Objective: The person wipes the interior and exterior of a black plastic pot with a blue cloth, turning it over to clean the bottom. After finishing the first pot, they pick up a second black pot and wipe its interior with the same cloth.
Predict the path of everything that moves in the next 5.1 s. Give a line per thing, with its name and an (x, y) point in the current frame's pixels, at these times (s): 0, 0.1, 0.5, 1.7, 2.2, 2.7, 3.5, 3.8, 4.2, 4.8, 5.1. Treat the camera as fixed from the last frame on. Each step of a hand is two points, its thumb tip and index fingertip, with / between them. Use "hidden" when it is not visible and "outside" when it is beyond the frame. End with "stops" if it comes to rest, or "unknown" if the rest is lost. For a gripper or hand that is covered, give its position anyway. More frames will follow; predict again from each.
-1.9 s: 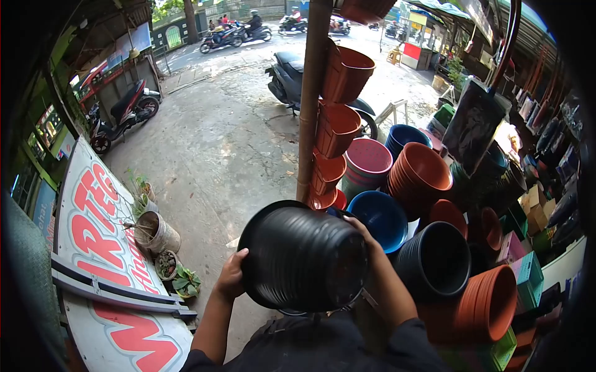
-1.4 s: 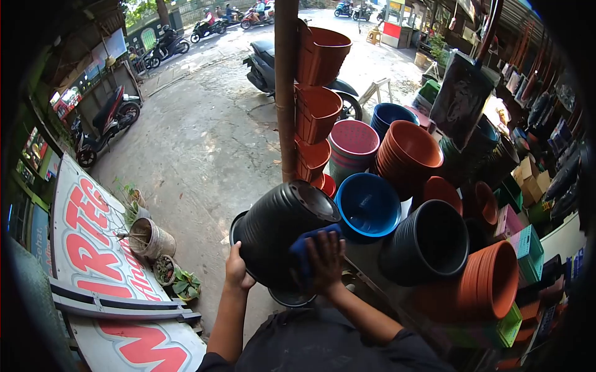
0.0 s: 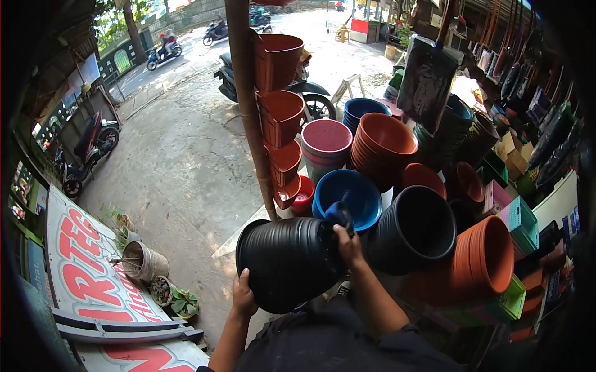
black plastic pot: (287, 263) (288, 263) (288, 256) (432, 201) (425, 222) stops
blue cloth: (337, 219) (330, 224) (367, 260) (465, 259) (449, 261) (454, 261) (368, 242) (304, 262) (286, 286) (286, 293) (282, 289)
left hand: (245, 269)/(259, 263) (248, 269)/(262, 263) (249, 262)/(261, 255) (423, 241)/(439, 239) (422, 258)/(427, 251) (419, 263)/(422, 255) (356, 236)/(354, 237) (290, 259)/(292, 259) (273, 285)/(274, 288) (277, 291)/(277, 295) (277, 286)/(276, 289)
right hand: (337, 228)/(332, 227) (328, 233)/(330, 229) (379, 258)/(373, 252) (461, 254)/(480, 235) (444, 261)/(460, 249) (453, 259)/(463, 244) (380, 247)/(372, 237) (314, 258)/(309, 257) (289, 281)/(287, 284) (293, 284)/(293, 285) (287, 284)/(287, 278)

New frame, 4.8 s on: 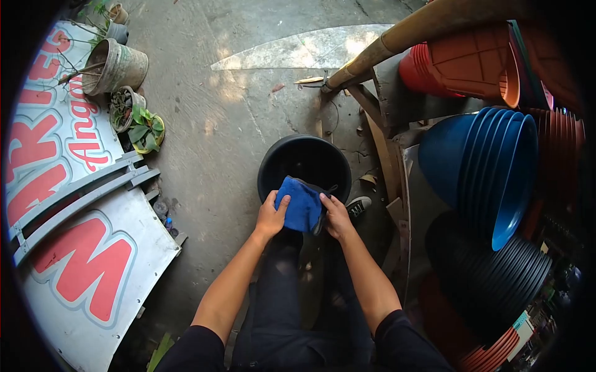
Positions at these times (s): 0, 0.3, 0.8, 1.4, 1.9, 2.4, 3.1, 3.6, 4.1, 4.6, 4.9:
blue cloth: (301, 205) (301, 201) (306, 202) (312, 214) (301, 210) (342, 184) (341, 180) (395, 229) (473, 371) (506, 364) hidden
black plastic pot: (304, 172) (304, 172) (304, 172) (304, 172) (304, 172) (303, 177) (303, 180) (328, 236) outside hidden outside
left hand: (289, 196)/(284, 197) (295, 195)/(288, 192) (298, 195)/(291, 192) (302, 208)/(298, 207) (285, 200)/(285, 199) (264, 185)/(254, 175) (266, 183)/(255, 182) (272, 251)/(268, 243) (235, 347)/(239, 344) unknown
right hand: (321, 196)/(319, 197) (314, 198)/(319, 183) (324, 192)/(329, 194) (333, 196)/(329, 196) (322, 201)/(305, 202) (345, 186)/(350, 183) (346, 179)/(359, 180) (391, 237)/(394, 228) outside/(486, 355) outside/(487, 368) (439, 314)/(443, 289)

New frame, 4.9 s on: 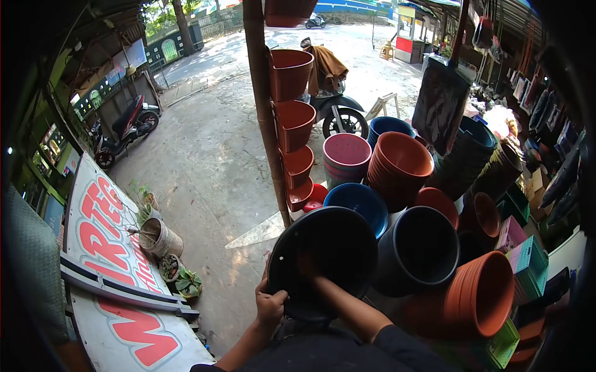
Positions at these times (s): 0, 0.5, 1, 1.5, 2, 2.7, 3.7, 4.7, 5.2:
blue cloth: hidden hidden hidden hidden (284, 295) (336, 266) (333, 267) (335, 285) (324, 294)
black plastic pot: (321, 263) (314, 261) (317, 261) (334, 269) (311, 258) (290, 266) (299, 254) (308, 244) (295, 255)
left hand: (282, 291)/(282, 279) (277, 291)/(276, 278) (277, 286)/(277, 271) (296, 297)/(295, 270) (273, 283)/(273, 267) (262, 280)/(258, 263) (271, 275)/(269, 264) (273, 263)/(257, 239) (264, 287)/(261, 262)
right hand: (295, 258)/(296, 254) (324, 278)/(321, 272) (319, 289)/(320, 283) (334, 234)/(319, 230) (294, 294)/(293, 290) (332, 289)/(323, 273) (327, 295)/(332, 270) (321, 298)/(313, 288) (316, 307)/(303, 297)

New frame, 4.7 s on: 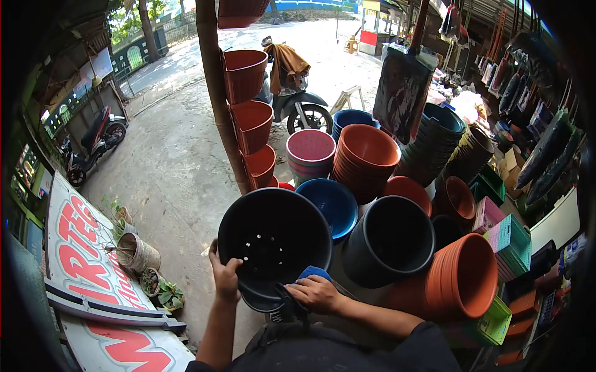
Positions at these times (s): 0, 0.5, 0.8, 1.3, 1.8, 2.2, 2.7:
blue cloth: (307, 284) (298, 293) (298, 281) (299, 285) (285, 282) (300, 231) (259, 279)
black plastic pot: (275, 245) (264, 257) (258, 247) (253, 258) (242, 257) (258, 268) (269, 243)
left hand: (242, 267)/(225, 245) (237, 293)/(231, 267) (230, 281)/(220, 260) (231, 302)/(232, 290) (257, 311)/(258, 301) (246, 316)/(255, 315) (233, 276)/(250, 270)
right hand: (296, 298)/(285, 289) (292, 307)/(277, 299) (292, 298)/(279, 291) (298, 299)/(282, 296) (288, 295)/(271, 292) (311, 249)/(295, 243) (266, 299)/(248, 279)

